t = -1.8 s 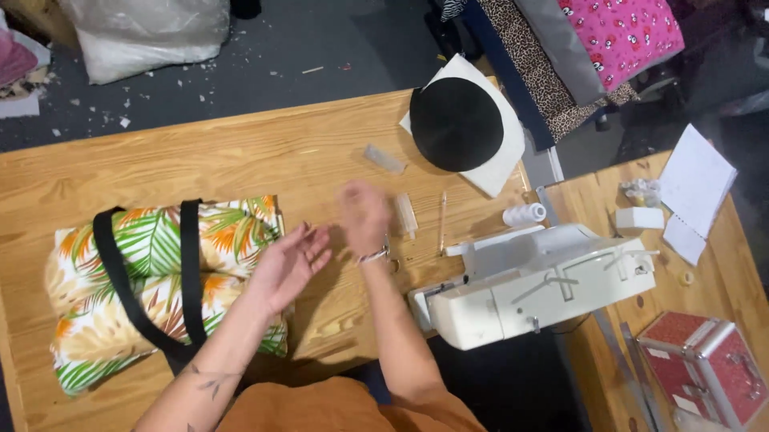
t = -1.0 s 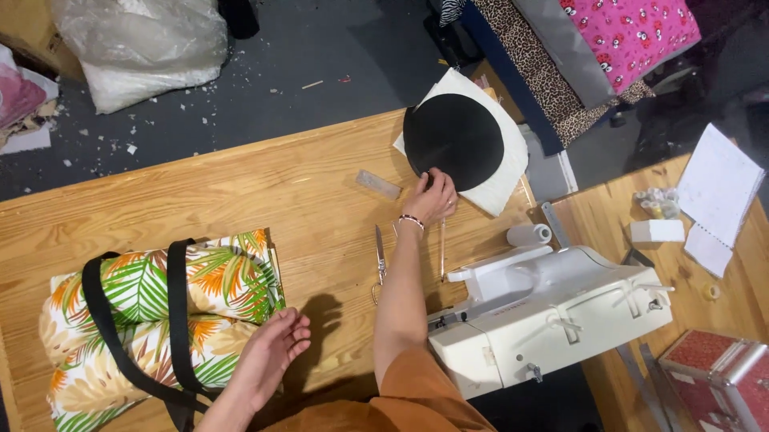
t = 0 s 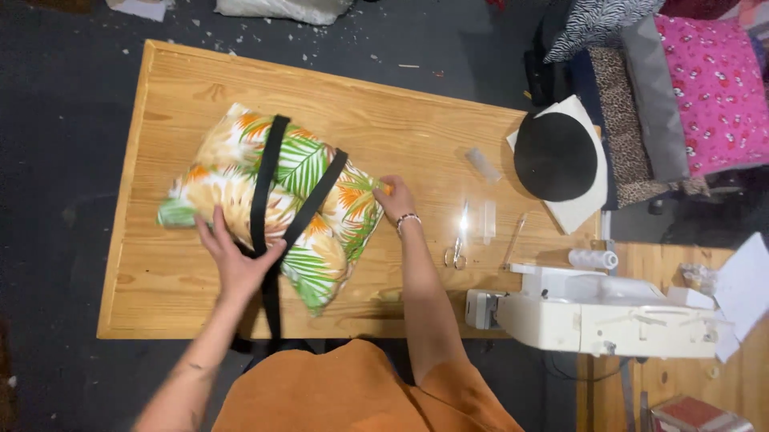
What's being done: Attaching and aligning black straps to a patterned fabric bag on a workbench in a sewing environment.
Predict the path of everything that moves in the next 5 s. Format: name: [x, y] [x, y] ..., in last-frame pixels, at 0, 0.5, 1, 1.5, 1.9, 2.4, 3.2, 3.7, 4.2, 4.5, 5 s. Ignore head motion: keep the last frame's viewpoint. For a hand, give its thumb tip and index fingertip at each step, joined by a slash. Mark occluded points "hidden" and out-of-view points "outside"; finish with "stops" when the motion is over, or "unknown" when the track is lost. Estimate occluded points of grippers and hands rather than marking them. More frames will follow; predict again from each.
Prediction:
leaf-patterned padded fabric bag: [276, 204] [326, 219] [313, 229] [318, 227] [317, 237] [315, 248] stops
black webbing strap loop: [298, 226] [292, 222] [289, 206] [290, 203] [290, 197] [297, 212] [325, 174] [320, 167] [322, 168] [326, 168] [327, 174]
black webbing strap loop: [260, 204] [312, 191] [328, 196] [329, 188] [330, 200] [331, 209] [378, 181] [373, 175] [368, 172] [363, 171] [360, 179]
left hand: [285, 247]/[217, 203] [285, 220]/[323, 166] [267, 292]/[256, 264] [271, 287]/[250, 282] [237, 269]/[225, 261] [321, 250]/[306, 255] [372, 50]/[371, 75] [343, 45]/[355, 49] [339, 40]/[325, 52] [350, 54]/[356, 67] [342, 79]/[352, 69]
right hand: [371, 190]/[381, 178] [323, 318]/[338, 318] [368, 302]/[371, 298] [413, 228]/[419, 219] [394, 289]/[404, 287] [333, 270]/[348, 261] [374, 64]/[371, 65] [373, 53]/[374, 58] [383, 58]/[357, 36] [378, 48]/[360, 42] [372, 59]/[359, 38]

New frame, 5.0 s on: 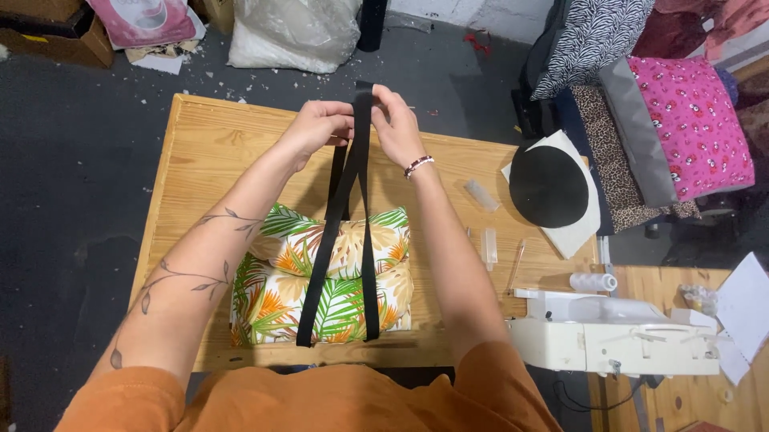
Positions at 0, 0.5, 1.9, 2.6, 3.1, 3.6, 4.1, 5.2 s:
leaf-patterned padded fabric bag: [322, 276] [322, 276] [322, 276] [322, 276] [322, 276] [322, 276] [322, 276] [344, 261]
black webbing strap loop: [335, 206] [333, 213] [343, 216] [323, 235] [279, 221] [233, 231] [220, 257] [177, 279]
black webbing strap loop: [365, 210] [350, 223] [304, 260] [375, 236] [444, 195] [450, 212] [463, 253] [463, 253]
left hand: [350, 122]/[358, 113] [353, 120]/[359, 122] [301, 240]/[305, 238] [357, 178]/[367, 158] [229, 176]/[231, 170] [222, 186]/[221, 196] [228, 230]/[219, 231] [116, 291]/[117, 279]
right hand: [375, 105]/[364, 88] [357, 130]/[359, 111] [373, 111]/[376, 100] [390, 151]/[369, 148] [449, 200]/[450, 192] [416, 235]/[428, 221] [411, 246]/[411, 252] [418, 264]/[419, 252]

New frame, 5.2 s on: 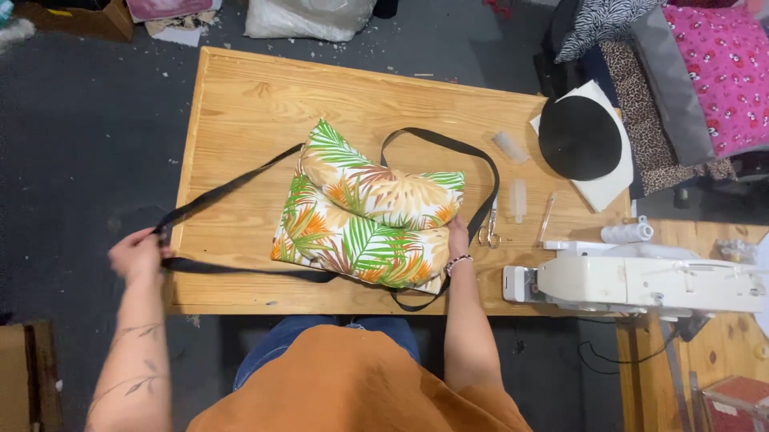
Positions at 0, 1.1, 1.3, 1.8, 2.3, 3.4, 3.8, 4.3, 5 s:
leaf-patterned padded fabric bag: [370, 214] [381, 175] [376, 179] [370, 169] stops
black webbing strap loop: [210, 230] [63, 269] [58, 326] [247, 327] [261, 358] [318, 235] [320, 206] [325, 210] [327, 221]
left hand: [155, 239]/[155, 227] outside [1, 275]/outside outside outside [149, 274]/[142, 275] [152, 228]/[154, 237] [164, 230]/[175, 240] [183, 240]/[184, 250]
right hand: [444, 216]/[445, 205] [455, 210]/[446, 209] [457, 220]/[461, 218] [341, 321]/[338, 318] [448, 285]/[446, 273] [487, 188]/[494, 173] [488, 168]/[496, 160] [482, 162]/[487, 153] [464, 175]/[475, 168]

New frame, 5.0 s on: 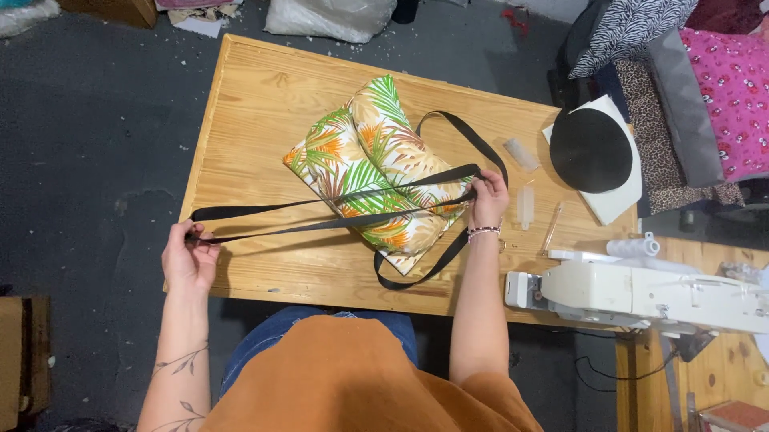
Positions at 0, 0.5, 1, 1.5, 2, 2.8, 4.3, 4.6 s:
black webbing strap loop: [334, 212] [325, 211] [350, 217] [358, 230] [353, 235] [354, 236] [345, 229] [341, 236]
left hand: [192, 220]/[191, 230] [168, 214]/[174, 213] [270, 226]/[278, 200] [330, 259]/[337, 230] [338, 264]/[342, 229] [339, 267]/[340, 229] [264, 221]/[270, 212] [225, 211]/[234, 214]
right hand: [473, 179]/[484, 172] [479, 173]/[485, 164] [434, 160]/[442, 141] [378, 192]/[379, 173] [360, 208]/[358, 190] [354, 212]/[351, 195] [427, 195]/[435, 174] [461, 199]/[469, 184]

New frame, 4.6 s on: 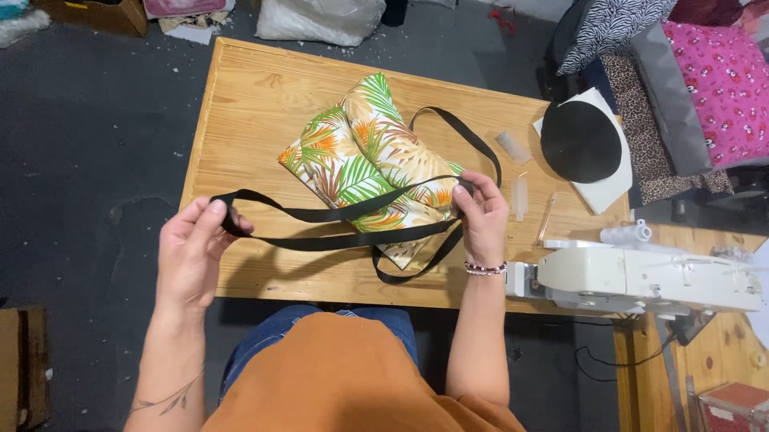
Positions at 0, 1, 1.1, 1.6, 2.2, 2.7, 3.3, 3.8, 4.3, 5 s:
leaf-patterned padded fabric bag: [371, 166] [371, 166] [371, 166] [371, 166] [373, 160] [360, 142] [345, 145] [341, 171] stops
black webbing strap loop: [339, 228] [307, 259] [296, 258] [308, 255] [311, 253] [311, 253] [288, 236] [248, 230] [253, 223] [253, 223]
black webbing strap loop: [496, 178] [496, 178] [496, 178] [496, 178] [496, 178] [496, 178] [496, 178] [496, 178] [496, 178] [453, 130]
left hand: [223, 206]/[232, 209] [209, 222]/[189, 216] [257, 235]/[258, 230] [342, 289]/[341, 248] [368, 287]/[367, 249] [367, 275]/[366, 239] [365, 241]/[364, 219] [355, 240]/[354, 217] [310, 250]/[311, 225] [294, 259]/[294, 231]
right hand: [455, 189]/[463, 175] [419, 266]/[423, 263] [421, 268]/[426, 266] [438, 269]/[451, 257] [438, 214]/[438, 222] [433, 182]/[424, 191] [410, 193]/[401, 199] [384, 251]/[385, 254] [435, 208]/[440, 213] [408, 176]/[422, 180]

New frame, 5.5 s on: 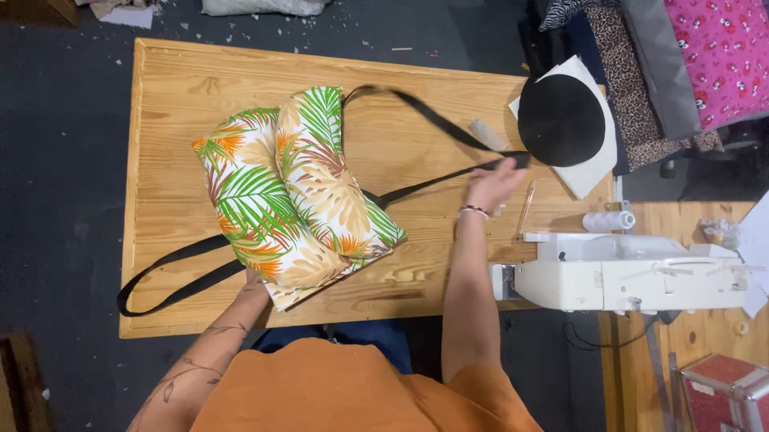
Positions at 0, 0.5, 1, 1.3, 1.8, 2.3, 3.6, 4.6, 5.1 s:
leaf-patterned padded fabric bag: [294, 194] [294, 194] [294, 194] [294, 194] [294, 194] [294, 194] [294, 194] [294, 194] [292, 216]
black webbing strap loop: [204, 262] [204, 262] [204, 262] [204, 262] [180, 261] [172, 261] [237, 288] [222, 281] [210, 267]
black webbing strap loop: [447, 146] [466, 164] [479, 164] [475, 177] stops
left hand: [248, 283]/[245, 251] [253, 272]/[249, 241] [306, 249]/[301, 218] [297, 252]/[291, 220] [255, 257]/[250, 225] [212, 208]/[219, 206] [247, 263]/[236, 247] [289, 304]/[265, 260] [278, 279]/[252, 238]
right hand: [511, 160]/[511, 159] [612, 163]/[606, 162] [485, 163]/[517, 153] [377, 196]/[388, 184] [370, 167]/[370, 164] [353, 168]/[351, 176] [383, 182]/[400, 171] [386, 260]/[389, 254] [383, 261]/[399, 248]

